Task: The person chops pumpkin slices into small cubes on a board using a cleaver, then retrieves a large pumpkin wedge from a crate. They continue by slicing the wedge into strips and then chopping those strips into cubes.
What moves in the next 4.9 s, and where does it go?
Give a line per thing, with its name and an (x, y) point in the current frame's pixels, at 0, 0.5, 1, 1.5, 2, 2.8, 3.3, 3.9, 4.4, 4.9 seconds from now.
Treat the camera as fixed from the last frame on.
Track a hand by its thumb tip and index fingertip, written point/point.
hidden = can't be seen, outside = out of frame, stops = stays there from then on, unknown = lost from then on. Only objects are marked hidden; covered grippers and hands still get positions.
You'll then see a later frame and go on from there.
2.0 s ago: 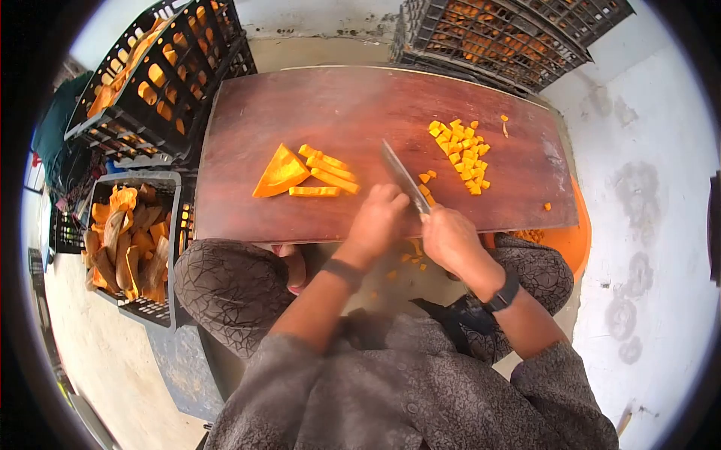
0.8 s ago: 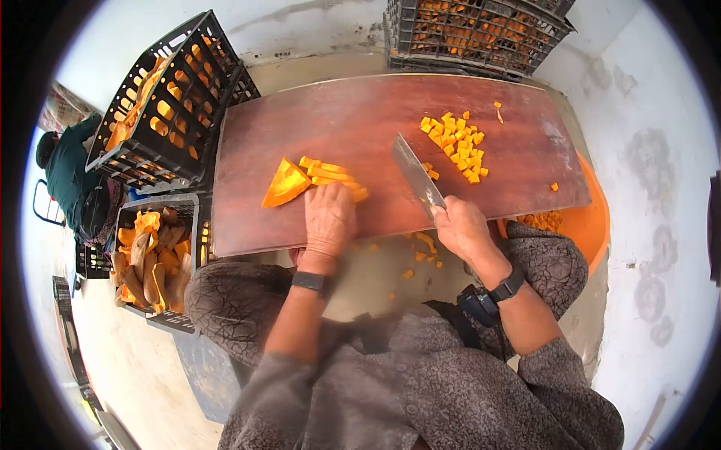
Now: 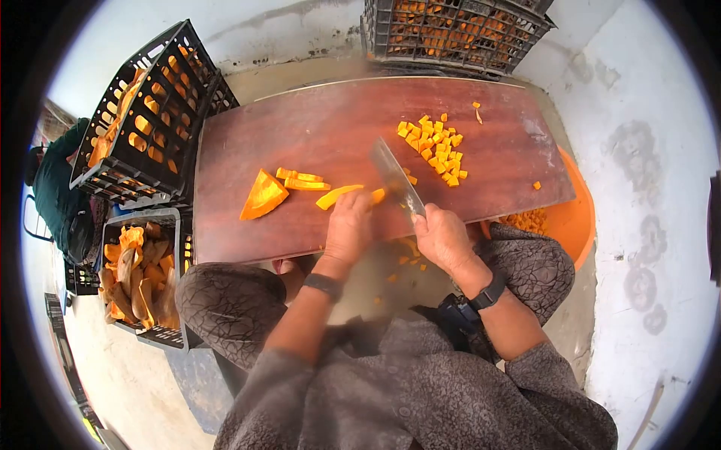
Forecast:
steel cleaver: (397, 177) (392, 180) (384, 177) (396, 169) (390, 175) (370, 164) (382, 153) (388, 170) (386, 158) (386, 169)
left hand: (368, 212)/(371, 201) (376, 207)/(376, 201) (375, 208)/(376, 203) (370, 210)/(376, 200) (369, 204)/(372, 190) (363, 199)/(366, 186) (366, 199)/(367, 187) (373, 202)/(375, 189) stops
right hand: (415, 217)/(425, 220) (413, 224)/(427, 228) (406, 219)/(416, 223) (417, 207)/(422, 211) (409, 218)/(423, 221) (395, 208)/(397, 211) (400, 191)/(402, 192) (407, 213)/(418, 214) (398, 200)/(404, 201) (404, 209)/(414, 212)

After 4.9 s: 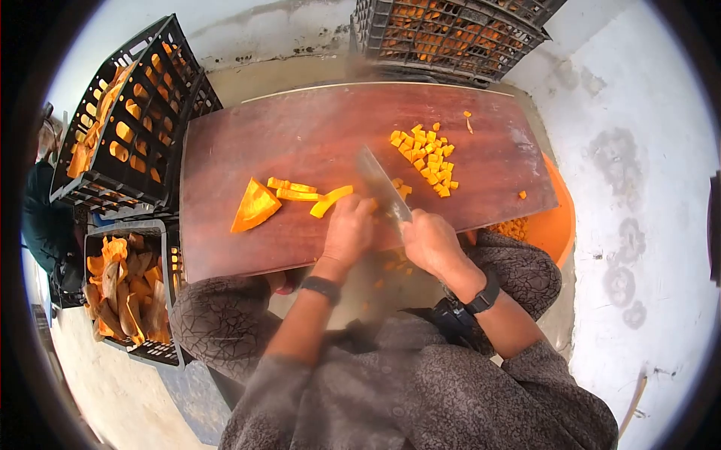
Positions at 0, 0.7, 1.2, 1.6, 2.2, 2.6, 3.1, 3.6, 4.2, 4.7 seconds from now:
steel cleaver: (384, 184) (385, 171) (382, 188) (369, 182) (381, 190) (405, 185) (381, 194) (362, 187) (378, 189) (371, 189)
curved pumpkin strip: (330, 199) (330, 199) (330, 199) (330, 199) (337, 194) (348, 204) (354, 209) (358, 208) stops
left hand: (368, 215)/(372, 204) (371, 217)/(375, 204) (366, 213)/(371, 207) (370, 217)/(372, 211) (338, 207)/(339, 192) (352, 215)/(352, 202) (357, 219)/(358, 209) (357, 220)/(359, 212) (364, 215)/(365, 207) (362, 216)/(365, 208)
right hand: (403, 225)/(412, 227) (398, 210)/(405, 213) (400, 232)/(411, 232) (387, 228)/(391, 229) (397, 229)/(403, 233) (420, 225)/(431, 228) (401, 236)/(412, 236) (390, 228)/(393, 229) (399, 230)/(409, 229) (394, 230)/(402, 230)

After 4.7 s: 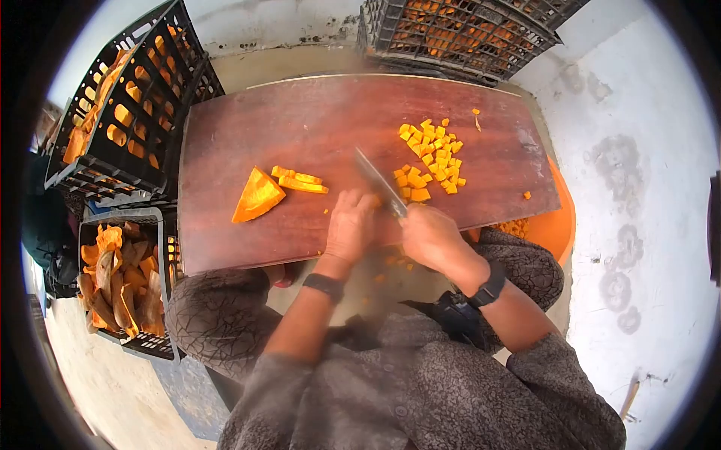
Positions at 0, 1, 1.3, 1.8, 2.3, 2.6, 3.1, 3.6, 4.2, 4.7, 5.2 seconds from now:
steel cleaver: (381, 182) (390, 183) (379, 176) (393, 167) (386, 186) (371, 174) (383, 181) (371, 184) (382, 179) (402, 196) (398, 196)
pumpkin strip: (303, 186) (303, 186) (303, 186) (303, 186) (303, 186) (303, 186) (303, 186) (303, 186) (293, 182) (313, 193) (352, 207)
left hand: (369, 209)/(373, 201) (367, 216)/(370, 199) (368, 215)/(369, 200) (368, 217)/(369, 200) (368, 212)/(372, 202) (368, 213)/(373, 203) (364, 213)/(364, 201) (364, 217)/(367, 205) (320, 199)/(326, 186) (320, 205)/(320, 193) (363, 219)/(360, 206)
right hand: (402, 225)/(410, 225) (409, 226)/(419, 225) (399, 219)/(406, 220) (408, 210)/(414, 210) (406, 233)/(414, 234) (394, 219)/(396, 219) (405, 221)/(413, 220) (393, 226)/(402, 228) (402, 223)/(409, 225) (421, 232)/(424, 234) (416, 233)/(424, 236)

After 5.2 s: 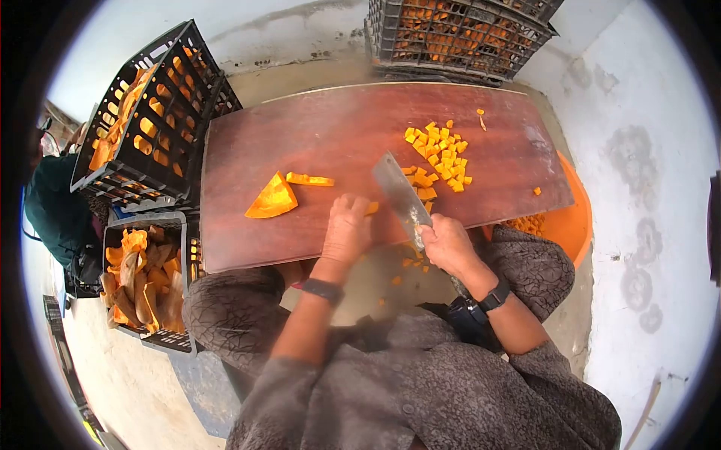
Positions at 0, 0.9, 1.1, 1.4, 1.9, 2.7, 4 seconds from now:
steel cleaver: (402, 193) (381, 185) (369, 179) (378, 176) (379, 185) (381, 173) (379, 174)
right hand: (420, 228)/(430, 232) (405, 227)/(408, 228) (397, 222)/(400, 222) (399, 210)/(403, 210) (401, 224)/(411, 225) (397, 210)/(406, 213) (396, 213)/(404, 216)

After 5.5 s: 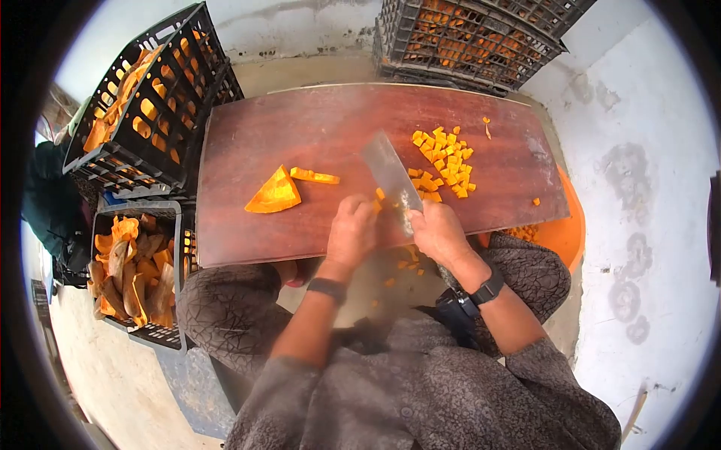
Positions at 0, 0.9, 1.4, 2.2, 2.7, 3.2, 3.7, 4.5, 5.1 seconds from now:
steel cleaver: (391, 174) (377, 193) (381, 179) (403, 196) (392, 191) (381, 189) (378, 176) (370, 192) (375, 180)
pumpkin strip: (314, 177) (314, 177) (314, 177) (355, 198) (363, 203) (364, 205) (365, 204) (365, 204) (374, 211)
left hand: (372, 216)/(372, 210) (368, 219)/(371, 212) (359, 208)/(366, 192) (361, 207)/(359, 186) (361, 216)/(359, 197) (363, 215)/(364, 207) (364, 217)/(366, 214) (364, 218)/(366, 208) (370, 222)/(371, 210)
right hand: (410, 215)/(417, 218) (402, 235)/(413, 237) (398, 215)/(406, 220) (422, 232)/(430, 236) (412, 229)/(423, 231) (407, 230)/(416, 229) (396, 214)/(406, 216) (399, 233)/(409, 234) (396, 215)/(405, 216)

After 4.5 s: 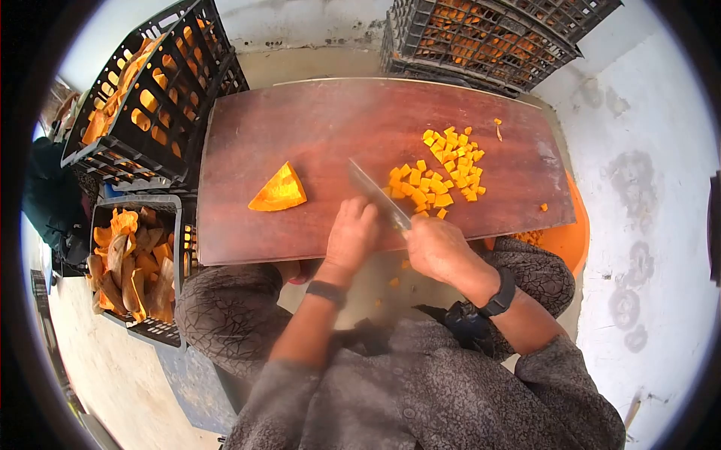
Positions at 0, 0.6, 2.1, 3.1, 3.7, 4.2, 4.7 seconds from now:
steel cleaver: (380, 193) (385, 181) (389, 181) (374, 190) (407, 166) (404, 193) (435, 175)
pile of pumpkin cubes: (445, 170) (445, 170) (445, 170) (445, 170) (445, 170) (445, 170) (462, 165)
left hand: (372, 220)/(375, 210) (379, 224)/(380, 212) (374, 224)/(376, 209) (368, 223)/(374, 214) (371, 211)/(377, 199) (286, 193)/(271, 170) (280, 196)/(262, 187)
right hand: (409, 238)/(418, 238) (405, 219)/(415, 219) (408, 219)/(416, 220) (402, 234)/(409, 235) (420, 210)/(425, 215) (426, 227)/(433, 230) (452, 214)/(459, 216)

